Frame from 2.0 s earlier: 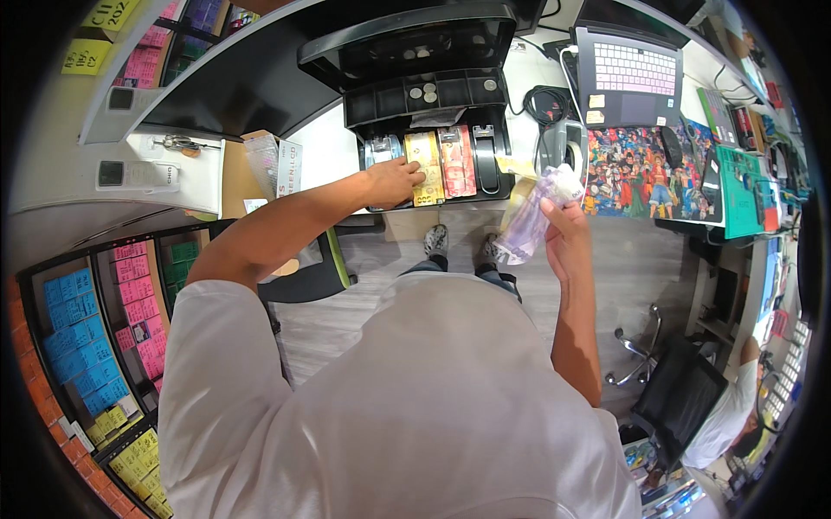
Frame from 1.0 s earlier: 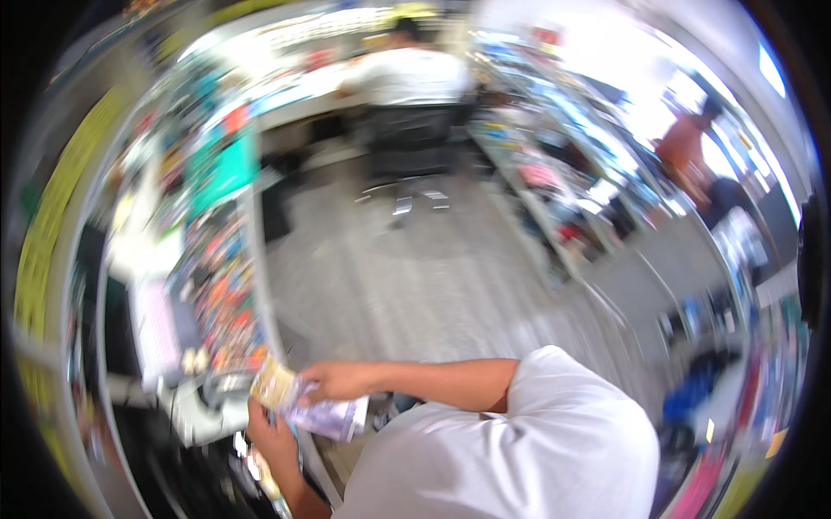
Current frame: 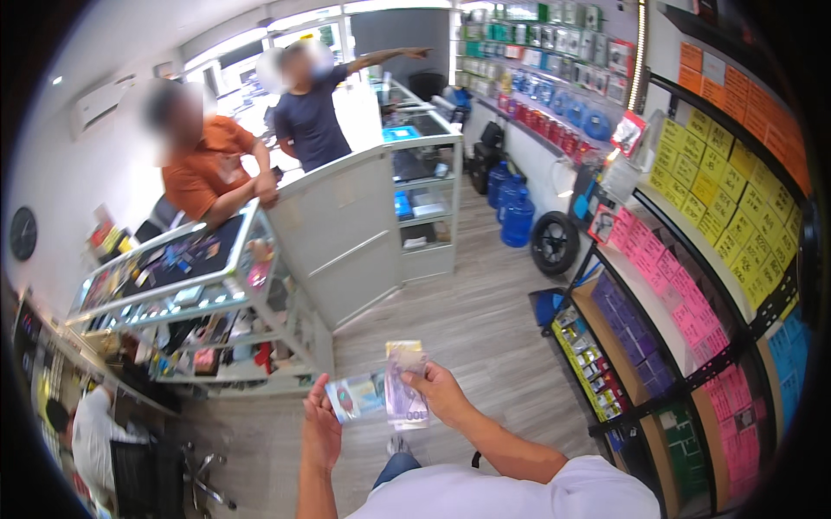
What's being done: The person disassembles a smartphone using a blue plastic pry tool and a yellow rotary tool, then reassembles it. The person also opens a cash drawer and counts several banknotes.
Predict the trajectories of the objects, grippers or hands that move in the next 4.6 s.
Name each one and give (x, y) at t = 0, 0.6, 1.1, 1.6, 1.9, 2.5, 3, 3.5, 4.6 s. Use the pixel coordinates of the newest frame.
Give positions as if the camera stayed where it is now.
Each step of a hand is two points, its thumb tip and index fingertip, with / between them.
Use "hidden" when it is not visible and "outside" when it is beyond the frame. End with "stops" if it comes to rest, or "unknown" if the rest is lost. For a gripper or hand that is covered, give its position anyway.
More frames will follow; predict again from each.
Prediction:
bunch of purple and yellow banknotes: (406, 384) (478, 208) (499, 170) (516, 137) (496, 119) (474, 119) (456, 110) (444, 108) (435, 106)
blue 1000-peso banknote: (357, 396) (441, 212) (483, 151) (497, 134) (494, 120) (461, 112) (443, 107) stops
left hand: (311, 399)/(325, 378) (445, 205)/(443, 212) (491, 149)/(492, 155) (499, 129)/(501, 136) (503, 118)/(498, 122) (471, 113)/(471, 116) (450, 104)/(448, 109) (441, 103)/(439, 111) (440, 106)/(436, 110)
right hand: (402, 377)/(395, 370) (477, 204)/(476, 202) (498, 161)/(495, 166) (519, 129)/(519, 132) (499, 125)/(500, 121) (471, 114)/(471, 119) (456, 107)/(452, 110) (445, 108)/(441, 110) (439, 105)/(432, 110)

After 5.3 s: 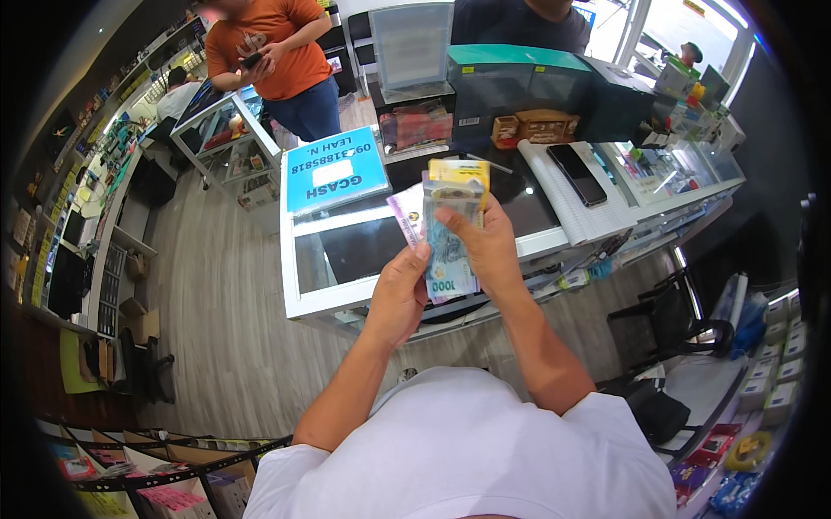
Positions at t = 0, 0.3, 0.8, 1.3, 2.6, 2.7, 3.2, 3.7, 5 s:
bunch of purple and yellow banknotes: (435, 214) (429, 211) (425, 223) (419, 224) (430, 235) (426, 239) (413, 242) (395, 237) (394, 256)
blue 1000-peso banknote: (451, 240) (455, 235) (457, 254) (449, 255) (459, 263) (452, 268) (449, 268) (436, 260) (469, 297)
left hand: (422, 241)/(443, 236) (430, 235)/(447, 227) (427, 230)/(435, 223) (423, 231)/(430, 225) (399, 242)/(410, 221) (403, 240)/(412, 221) (418, 247)/(425, 238) (411, 249)/(411, 235) (393, 253)/(410, 243)
right hand: (445, 207)/(447, 199) (453, 208)/(442, 205) (467, 223)/(461, 213) (454, 223)/(445, 219) (460, 230)/(457, 219) (453, 234)/(452, 222) (445, 233)/(439, 225) (449, 223)/(439, 206) (463, 273)/(459, 260)

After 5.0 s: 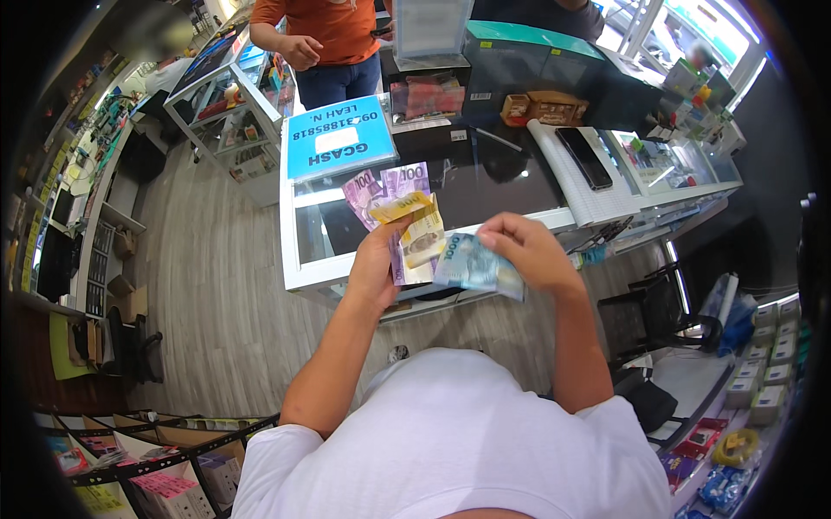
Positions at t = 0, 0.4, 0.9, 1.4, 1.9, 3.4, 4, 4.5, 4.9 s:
bunch of purple and yellow banknotes: (403, 221) (460, 210) (491, 213) (531, 223) (569, 235) (644, 431) (661, 376) (618, 267) (512, 232)
blue 1000-peso banknote: (479, 266) (489, 243) (512, 248) (547, 257) (579, 280) (621, 444) (644, 394) (612, 302) (521, 271)
small orange and white box: hidden hidden hidden hidden hidden hidden (752, 275) (349, 144) (322, 11)
left hand: (402, 217)/(419, 209) (464, 232)/(468, 223) (504, 230)/(504, 230) (535, 230)/(529, 222) (562, 237)/(564, 242) unknown
right hand: (475, 240)/(470, 228) (506, 214)/(506, 214) (523, 223)/(525, 224) (559, 232)/(554, 225) (588, 261)/(587, 252) (640, 438)/(641, 430) (660, 381)/(662, 372) (622, 279)/(616, 264) (531, 241)/(522, 227)

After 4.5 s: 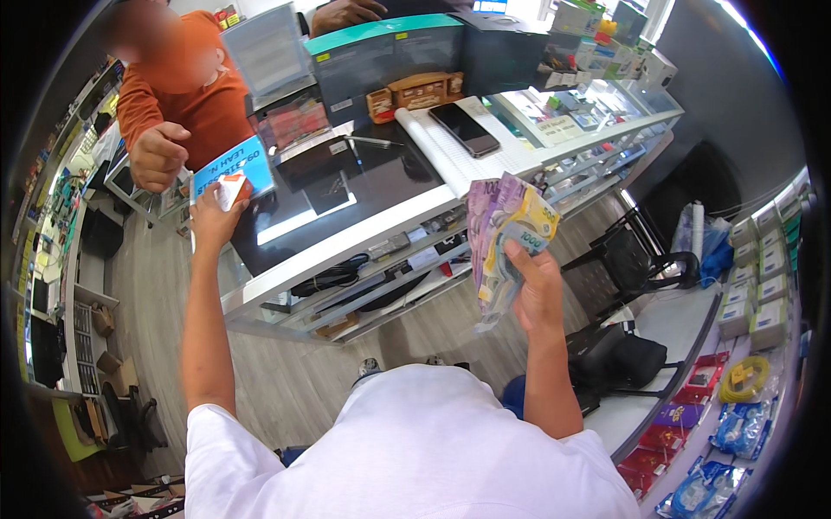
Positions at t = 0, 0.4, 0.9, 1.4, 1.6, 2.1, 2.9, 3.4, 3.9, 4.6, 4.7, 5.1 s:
bunch of purple and yellow banknotes: (506, 234) (359, 231) (311, 229) (311, 226) (318, 223) (319, 225) (320, 230) (317, 237) (316, 243) stops
blue 1000-peso banknote: (510, 272) (378, 267) (328, 255) (341, 246) (350, 242) (351, 246) (349, 258) (349, 260) (348, 274) stops
small orange and white box: (231, 192) (150, 107) stops
left hand: (244, 202)/(213, 184) (310, 241)/(335, 236) (292, 242)/(312, 235) (309, 245)/(327, 240) (324, 246)/(337, 239) (326, 247)/(335, 238) (326, 256)/(343, 254) (326, 261)/(343, 261) (324, 267)/(342, 268) (325, 269)/(341, 276) stops
right hand: (512, 245)/(506, 231) (376, 235)/(372, 224) (329, 220)/(332, 212) (342, 211)/(347, 210) (347, 209)/(359, 215) (344, 213)/(345, 209) (342, 195)/(339, 199) (347, 184)/(351, 179) (341, 209)/(343, 198) (338, 218)/(338, 210) (340, 208)/(338, 204) (346, 206)/(342, 209)

